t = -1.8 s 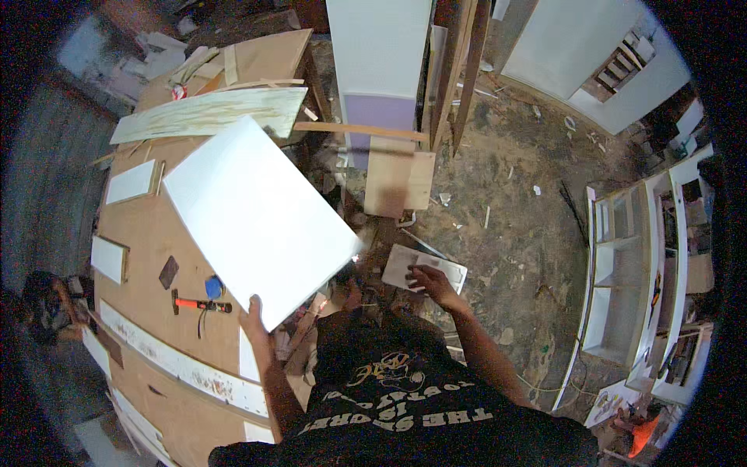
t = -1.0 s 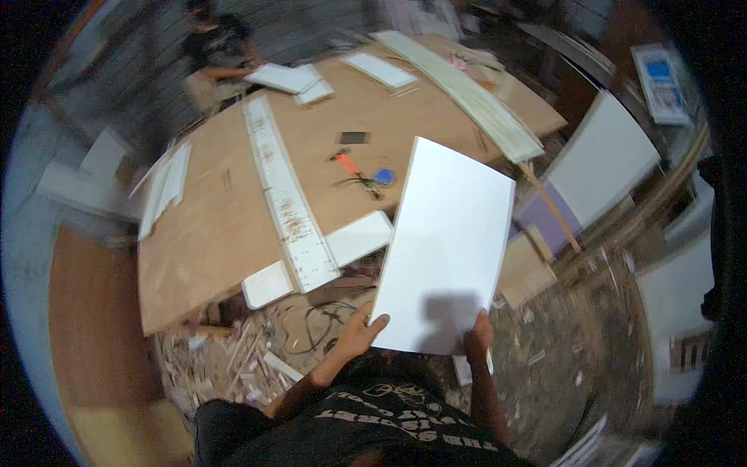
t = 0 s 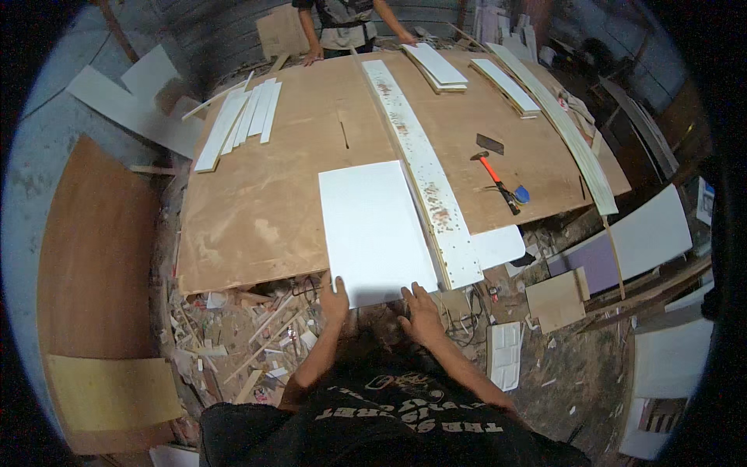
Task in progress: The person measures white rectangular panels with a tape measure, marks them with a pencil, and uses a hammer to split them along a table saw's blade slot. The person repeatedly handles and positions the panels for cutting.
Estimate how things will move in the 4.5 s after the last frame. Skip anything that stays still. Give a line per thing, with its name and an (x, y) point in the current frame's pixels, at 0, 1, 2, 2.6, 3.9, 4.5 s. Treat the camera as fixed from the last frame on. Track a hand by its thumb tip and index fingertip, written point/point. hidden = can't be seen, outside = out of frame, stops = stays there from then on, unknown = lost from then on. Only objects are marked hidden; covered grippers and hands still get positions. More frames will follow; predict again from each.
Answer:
white rectangular panel: (376, 231) (367, 194) (360, 183) (357, 160) (349, 134) (345, 120)
left hand: (340, 279)/(330, 272) (343, 240)/(327, 239) (335, 222)/(327, 223) (333, 201)/(330, 202) (327, 175)/(324, 176) (319, 155)/(317, 158)
right hand: (403, 316)/(406, 288) (387, 267)/(385, 238) (385, 247)/(383, 220) (380, 219)/(380, 194) (382, 184)/(378, 162) (374, 162)/(371, 143)

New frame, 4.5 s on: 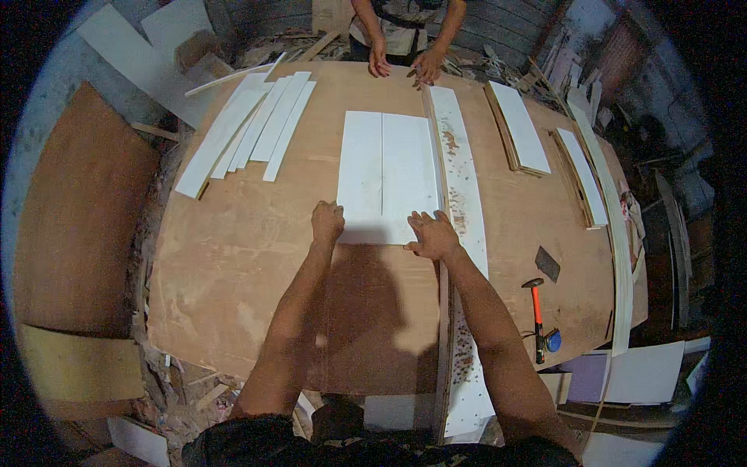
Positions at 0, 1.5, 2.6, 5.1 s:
white rectangular panel: (389, 176) (409, 134) (393, 109) (393, 109)
narrow white offcut strip: hidden (360, 152) (326, 132) (326, 132)
left hand: (340, 207)/(337, 208) (336, 178)/(332, 182) (285, 201)/(287, 189) (304, 359)/(298, 330)
right hand: (408, 249)/(412, 217) (408, 188)/(412, 172) (450, 458)/(459, 451) outside/(337, 466)

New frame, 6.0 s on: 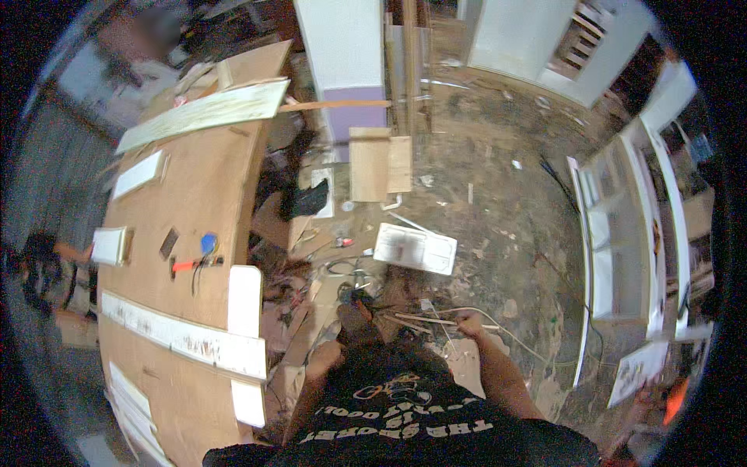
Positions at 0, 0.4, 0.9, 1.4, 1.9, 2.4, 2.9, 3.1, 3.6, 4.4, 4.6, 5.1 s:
blue and yellow tape measure: (209, 243) (209, 243) (209, 243) (209, 243) (209, 243) (209, 243) (209, 243) (209, 243) (209, 243) (209, 253) (208, 251) (307, 211)
left hand: (338, 358)/(338, 352) (332, 312)/(333, 308) (360, 297)/(355, 295) (396, 296)/(395, 298) (391, 305)/(391, 305) (391, 259)/(395, 251) (443, 164)/(523, 180) (267, 226)/(316, 249) (363, 336)/(425, 342) (219, 250)/(201, 260) (217, 244)/(207, 256) (324, 215)/(302, 201)
right hand: (453, 320)/(453, 324) (425, 310)/(429, 304) (407, 277)/(407, 269) (436, 290)/(435, 287) (433, 265)/(431, 266) (444, 276)/(446, 277) (445, 269)/(445, 271) (444, 312)/(447, 314) (460, 317)/(458, 313) (476, 287)/(474, 290) (449, 303)/(449, 307) (407, 227)/(404, 228)

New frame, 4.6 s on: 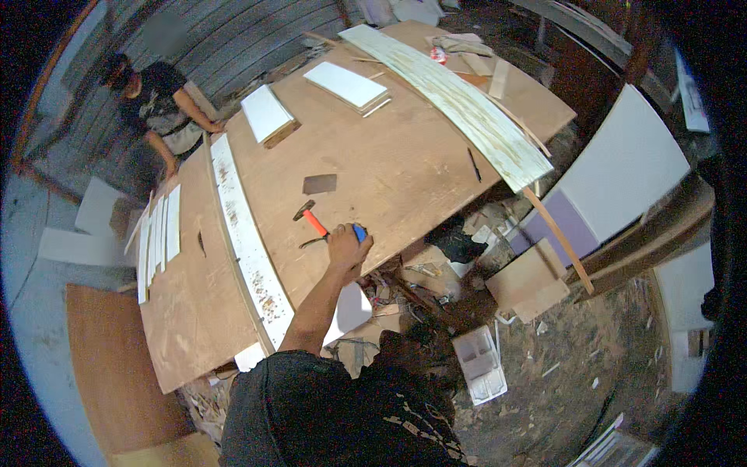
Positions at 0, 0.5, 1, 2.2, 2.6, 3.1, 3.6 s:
blue and yellow tape measure: (358, 235) (473, 342) hidden (402, 202) (408, 176) stops
left hand: (372, 236)/(352, 232) (478, 346)/(477, 316) (453, 421)/(464, 397) (325, 311)/(312, 303) (287, 258)/(279, 261) (247, 149)/(244, 159) (255, 142)/(264, 148)
right hand: (454, 434)/(452, 434) (502, 385)/(500, 377) (457, 413)/(459, 399) (401, 214)/(408, 201) (380, 172)/(386, 165) (288, 118)/(299, 117) (281, 122)/(290, 119)

